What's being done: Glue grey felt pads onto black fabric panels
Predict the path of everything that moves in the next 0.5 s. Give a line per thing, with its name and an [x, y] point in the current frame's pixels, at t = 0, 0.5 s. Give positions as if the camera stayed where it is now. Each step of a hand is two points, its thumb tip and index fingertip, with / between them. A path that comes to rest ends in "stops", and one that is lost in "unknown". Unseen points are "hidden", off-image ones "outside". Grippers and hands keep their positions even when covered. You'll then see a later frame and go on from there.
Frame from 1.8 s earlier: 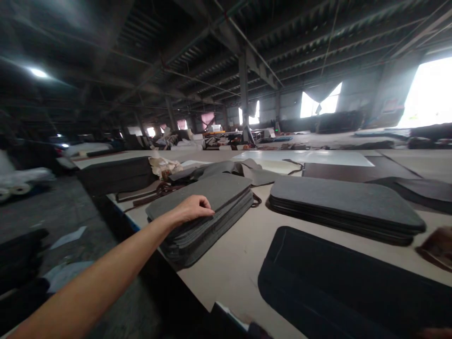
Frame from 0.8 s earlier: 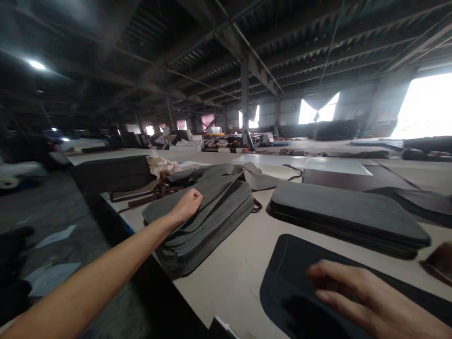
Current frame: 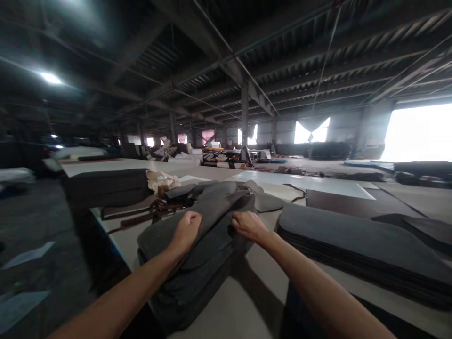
grey felt pad: [201, 218] [184, 168]
left hand: [199, 214]/[201, 218] [143, 157]/[143, 158]

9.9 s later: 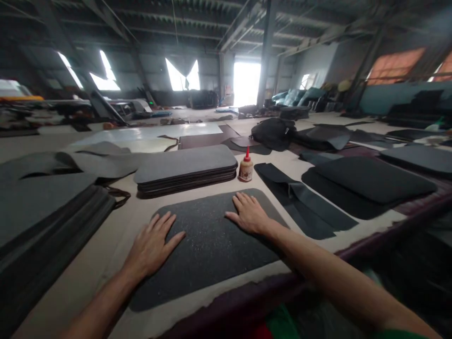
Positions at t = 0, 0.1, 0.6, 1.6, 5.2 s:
grey felt pad: [208, 243] [211, 243] [215, 237] [218, 242] [188, 160]
right hand: [225, 215]/[233, 198] [236, 209]/[246, 195] [243, 223]/[244, 202] [267, 273]/[256, 231] [359, 189]/[364, 188]

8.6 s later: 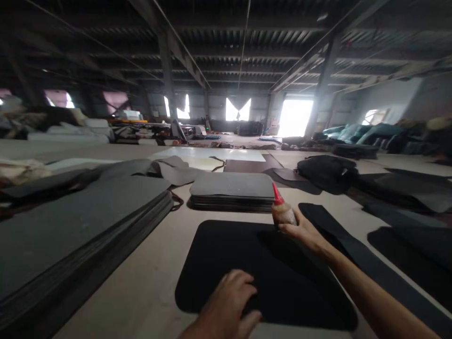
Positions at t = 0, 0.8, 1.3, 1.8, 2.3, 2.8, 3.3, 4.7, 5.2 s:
glue bottle with red nozzle: hidden [231, 259] [223, 265] [217, 271] [216, 264] [219, 238] [223, 216] [338, 232] [406, 302]
left hand: [255, 317]/[258, 293] [263, 318]/[263, 304] [263, 320]/[262, 308] [262, 321]/[264, 304] [262, 316]/[262, 307] [263, 316]/[262, 303] [263, 318]/[262, 303] [260, 318]/[263, 299] [263, 316]/[263, 297]

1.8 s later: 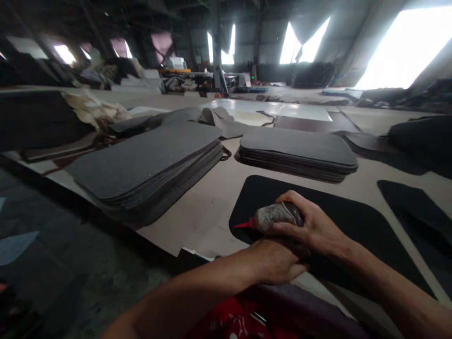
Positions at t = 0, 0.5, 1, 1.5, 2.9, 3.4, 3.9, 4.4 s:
glue bottle with red nozzle: [274, 218] [274, 212] [276, 191] [277, 172] outside outside outside [307, 239]
left hand: [310, 270]/[313, 258] [312, 267]/[310, 259] [312, 267]/[311, 257] [312, 268]/[311, 257] [307, 266]/[313, 254] [311, 266]/[313, 253] [310, 257]/[312, 249] [226, 208]/[234, 208]
right hand: [272, 223]/[276, 208] [273, 217]/[276, 204] [273, 195]/[277, 184] [275, 174]/[280, 166] outside outside outside [310, 247]/[313, 228]

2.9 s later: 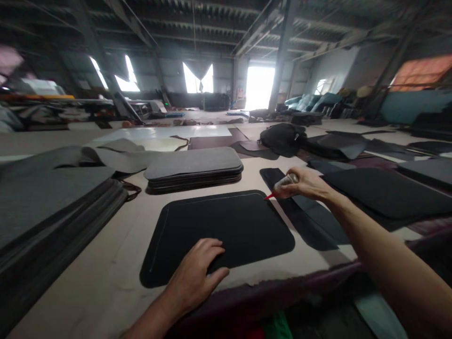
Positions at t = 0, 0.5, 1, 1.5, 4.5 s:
glue bottle with red nozzle: [284, 186] [320, 224] [288, 242] [205, 249] [251, 164]
left hand: [224, 269]/[226, 254] [226, 267]/[226, 253] [217, 261]/[221, 252] [128, 264]/[143, 257] unknown
right hand: [281, 187]/[286, 181] [314, 230]/[318, 214] [289, 247]/[290, 229] [206, 255]/[209, 236] [234, 171]/[233, 167]

